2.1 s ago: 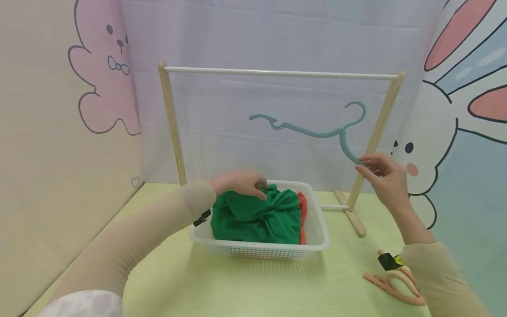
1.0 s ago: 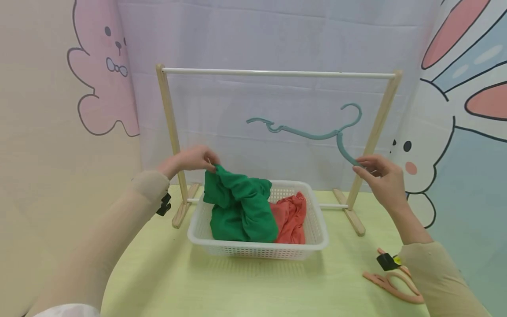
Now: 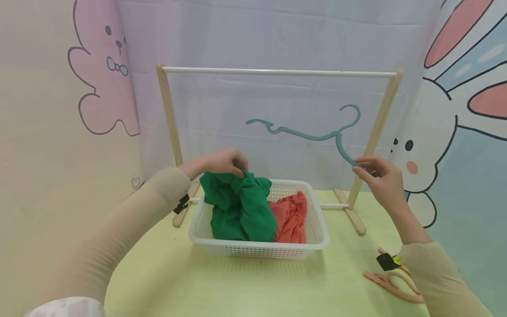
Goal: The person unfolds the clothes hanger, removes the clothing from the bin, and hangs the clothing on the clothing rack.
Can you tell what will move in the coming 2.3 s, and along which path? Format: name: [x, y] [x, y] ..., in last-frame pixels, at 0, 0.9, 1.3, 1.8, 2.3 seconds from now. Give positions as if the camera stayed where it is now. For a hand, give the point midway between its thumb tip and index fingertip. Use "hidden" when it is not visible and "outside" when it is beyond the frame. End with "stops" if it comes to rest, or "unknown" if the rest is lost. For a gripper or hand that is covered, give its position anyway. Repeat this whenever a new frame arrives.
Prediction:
left hand: [244, 177] [227, 171] [255, 200] [254, 221] [252, 183]

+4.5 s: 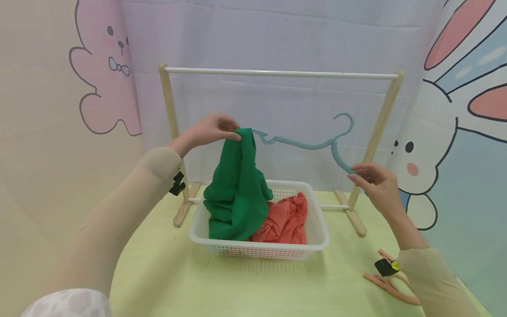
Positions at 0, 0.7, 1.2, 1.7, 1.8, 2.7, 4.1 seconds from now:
teal folding clothes hanger: [333, 141] [314, 150] [295, 155] [307, 148] [309, 148] [307, 149] [289, 149]
left hand: [240, 135] [252, 151] [269, 156] [238, 148] [234, 149] [230, 151] [253, 157]
right hand: [351, 173] [336, 180] [320, 182] [330, 178] [332, 178] [331, 179] [313, 176]

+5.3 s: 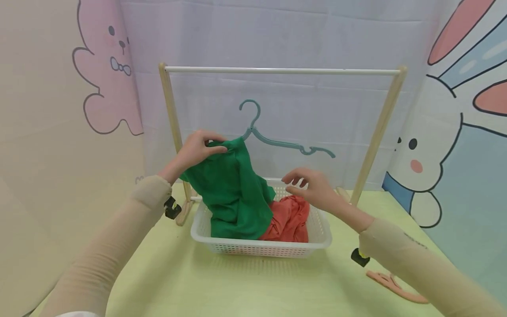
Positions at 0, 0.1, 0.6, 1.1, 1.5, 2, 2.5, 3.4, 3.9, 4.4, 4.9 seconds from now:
teal folding clothes hanger: [252, 129] [249, 128] [240, 124] [231, 122] [228, 125] [222, 118] [226, 118] [229, 129] [230, 132] [231, 131] [237, 135]
green shirt: [232, 190] [230, 190] [227, 188] [226, 187] [229, 186] [242, 178] [253, 175] [256, 181] stops
left hand: [226, 146] [224, 146] [216, 142] [209, 143] [208, 145] [202, 140] [206, 142] [208, 150] [208, 152] [208, 151] [212, 153]
right hand: [284, 187] [279, 193] [264, 212] [273, 211] [284, 200] [302, 166] [322, 151] [328, 156] [328, 159] [327, 159] [324, 157]

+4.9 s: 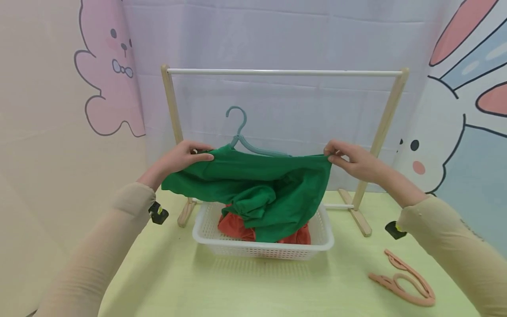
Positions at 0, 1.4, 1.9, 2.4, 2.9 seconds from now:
teal folding clothes hanger: [238, 137] [240, 122] [248, 115] [225, 107] [223, 105]
green shirt: [256, 186] [261, 176] [263, 175] [250, 168] [250, 167]
left hand: [213, 154] [214, 140] [220, 135] [203, 131] [201, 129]
right hand: [325, 158] [322, 121] [309, 114] [321, 135] [325, 139]

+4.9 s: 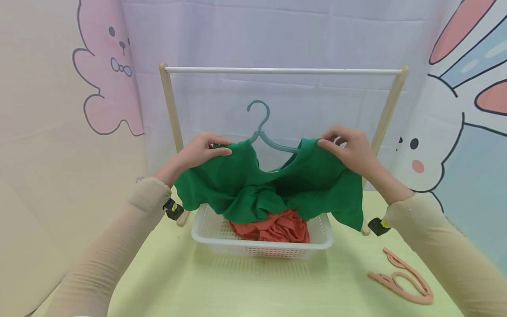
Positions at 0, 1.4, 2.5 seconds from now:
teal folding clothes hanger: [259, 132] [269, 129] [287, 106]
green shirt: [269, 185] [271, 184] [277, 168]
left hand: [231, 149] [238, 148] [211, 133]
right hand: [318, 143] [309, 147] [330, 125]

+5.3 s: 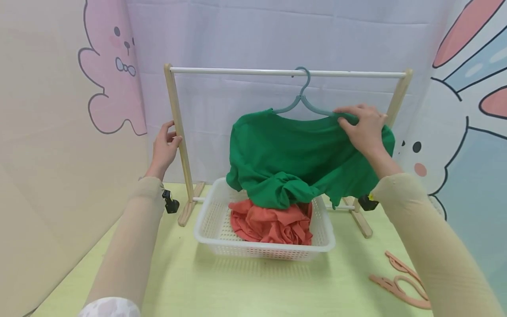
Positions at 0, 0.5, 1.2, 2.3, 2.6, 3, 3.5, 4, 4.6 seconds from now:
green shirt: [303, 158] [306, 164] [309, 165] [311, 157] [317, 152] [316, 162] [317, 163] [318, 164] [327, 155]
right hand: [337, 112] [307, 134] [283, 188] [301, 157] [321, 139] [323, 172] [312, 182] [317, 195] [340, 159]

